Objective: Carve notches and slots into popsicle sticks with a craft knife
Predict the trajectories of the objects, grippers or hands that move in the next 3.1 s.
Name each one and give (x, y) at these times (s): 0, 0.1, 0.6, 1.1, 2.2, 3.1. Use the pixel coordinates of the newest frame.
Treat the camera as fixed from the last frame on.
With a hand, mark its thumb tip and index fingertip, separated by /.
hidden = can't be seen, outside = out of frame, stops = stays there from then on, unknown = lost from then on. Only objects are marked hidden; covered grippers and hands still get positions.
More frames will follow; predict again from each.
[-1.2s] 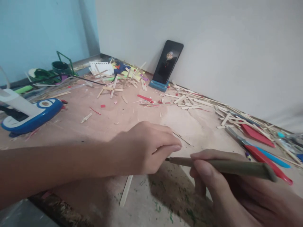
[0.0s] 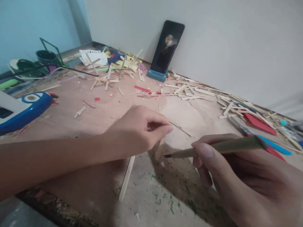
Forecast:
craft knife with olive wooden handle: (207, 149) (211, 149) (188, 140) (171, 143) (203, 142) (212, 161)
notched popsicle stick: (159, 144) (159, 145) (159, 142) (156, 155) (163, 152) (170, 147)
left hand: (170, 128)/(173, 136) (170, 129)/(172, 136) (168, 127)/(167, 137) (166, 137)/(169, 146) (167, 138)/(166, 142) (171, 152)/(167, 147)

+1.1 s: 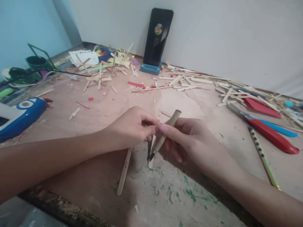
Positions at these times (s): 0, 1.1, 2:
craft knife with olive wooden handle: (165, 134) (198, 131) (209, 150)
notched popsicle stick: (152, 148) (159, 145) (165, 140)
left hand: (161, 130)/(165, 138) (162, 131)/(161, 135) (167, 144)/(163, 140)
right hand: (153, 125)/(165, 142) (193, 122)/(190, 132) (209, 159)/(195, 144)

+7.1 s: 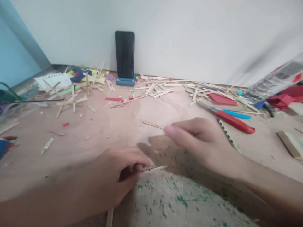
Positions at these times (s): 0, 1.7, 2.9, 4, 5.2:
craft knife with olive wooden handle: hidden hidden (139, 143) (146, 129) (152, 140)
notched popsicle stick: (148, 169) (140, 158) (132, 162) (133, 162) (133, 155)
left hand: (140, 172)/(151, 173) (136, 151)/(141, 159) (128, 150)/(127, 163) (127, 154)/(126, 166) (125, 149)/(127, 160)

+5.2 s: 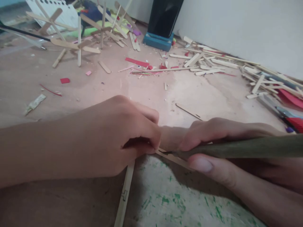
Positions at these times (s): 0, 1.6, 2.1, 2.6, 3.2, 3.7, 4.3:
craft knife with olive wooden handle: (237, 149) hidden (259, 170) (259, 184) (252, 192) (255, 192) (258, 192)
notched popsicle stick: (163, 154) (173, 181) (173, 175) (173, 176) (170, 175) stops
left hand: (151, 140)/(150, 158) (169, 168)/(171, 168) (145, 153)/(163, 168) (149, 152)/(162, 169) (151, 152)/(150, 168) (154, 151)/(148, 173) (157, 150)/(152, 173)

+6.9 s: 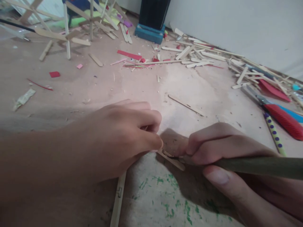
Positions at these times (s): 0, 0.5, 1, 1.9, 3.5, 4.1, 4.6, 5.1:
craft knife with olive wooden handle: (244, 165) (242, 167) (236, 161) (234, 157) (246, 182) (239, 181) (241, 174) (238, 171)
left hand: (153, 135)/(150, 155) (153, 137)/(150, 156) (151, 137)/(145, 156) (151, 135)/(146, 154) (138, 137)/(139, 156) (141, 138)/(139, 156) (139, 138)/(141, 156) (139, 139)/(142, 156)
right hand: (202, 171)/(195, 166) (211, 169)/(195, 162) (190, 184)/(187, 163) (203, 160)/(196, 158) (208, 177)/(200, 172) (192, 185)/(193, 167) (207, 171)/(196, 169) (213, 169)/(201, 169)

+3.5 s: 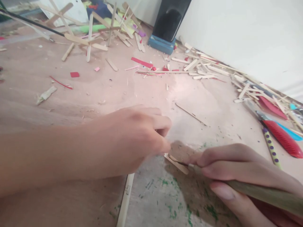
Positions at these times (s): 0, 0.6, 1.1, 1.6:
craft knife with olive wooden handle: (246, 189) (241, 186) (242, 182) (239, 180)
right hand: (211, 183)/(205, 177) (199, 188)/(201, 172) (210, 178)/(201, 174) (215, 176)/(206, 174)

